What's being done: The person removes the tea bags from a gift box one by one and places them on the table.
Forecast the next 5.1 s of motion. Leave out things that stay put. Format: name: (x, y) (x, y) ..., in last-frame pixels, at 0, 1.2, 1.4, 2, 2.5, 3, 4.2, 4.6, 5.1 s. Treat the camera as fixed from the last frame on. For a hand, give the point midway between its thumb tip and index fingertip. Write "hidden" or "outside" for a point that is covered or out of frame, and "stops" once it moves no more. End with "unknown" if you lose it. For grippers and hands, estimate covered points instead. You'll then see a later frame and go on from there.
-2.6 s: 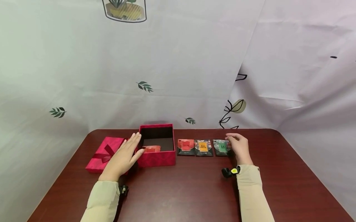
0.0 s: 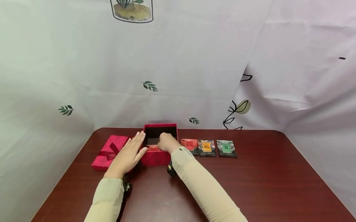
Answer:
red tea bag: (154, 148) (154, 147) (154, 145) (153, 140) (164, 131) (189, 128) (246, 135) (254, 141) (247, 148)
right hand: (156, 146) (156, 143) (156, 139) (155, 133) (167, 124) (197, 124) (256, 129) (264, 135) (256, 142)

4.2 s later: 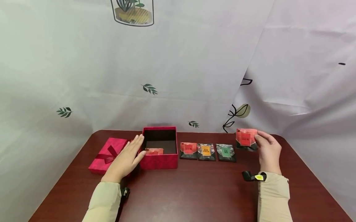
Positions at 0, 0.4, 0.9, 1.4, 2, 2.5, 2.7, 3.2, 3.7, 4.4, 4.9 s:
red tea bag: (246, 139) (254, 145) (247, 152) stops
right hand: (256, 133) (264, 139) (256, 146) (252, 150) (232, 139) (205, 140) (193, 141) (163, 137) (155, 139) (155, 148) (154, 147)

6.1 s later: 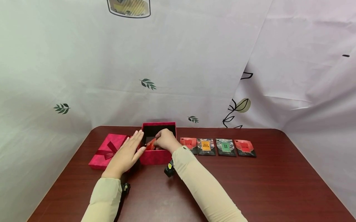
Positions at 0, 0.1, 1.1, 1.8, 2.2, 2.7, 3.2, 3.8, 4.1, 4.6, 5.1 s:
red tea bag: (151, 145) (151, 145) (164, 132) (183, 143) (188, 154) (191, 160) (188, 168) (187, 169) (192, 165) stops
right hand: (150, 142) (150, 141) (173, 128) (196, 138) (199, 147) (200, 155) (196, 160) (196, 162) (195, 159) (181, 154) (168, 140)

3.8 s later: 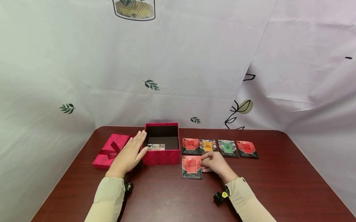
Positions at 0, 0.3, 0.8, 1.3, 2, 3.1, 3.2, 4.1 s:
red tea bag: (192, 167) (198, 163) stops
right hand: (198, 162) (197, 159) (184, 154) (171, 140) (160, 133) (159, 146) (158, 146) (157, 142)

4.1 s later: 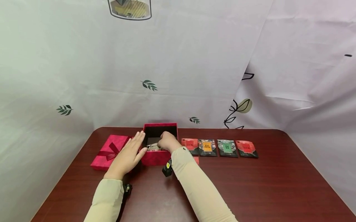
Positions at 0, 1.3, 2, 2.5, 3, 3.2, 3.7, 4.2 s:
beige floral tea bag: (154, 147) (155, 139) (173, 135) (190, 142) (208, 151) (211, 153) (212, 164) (211, 167)
right hand: (156, 142) (157, 132) (179, 128) (198, 134) (216, 143) (218, 147) (217, 156) (216, 161)

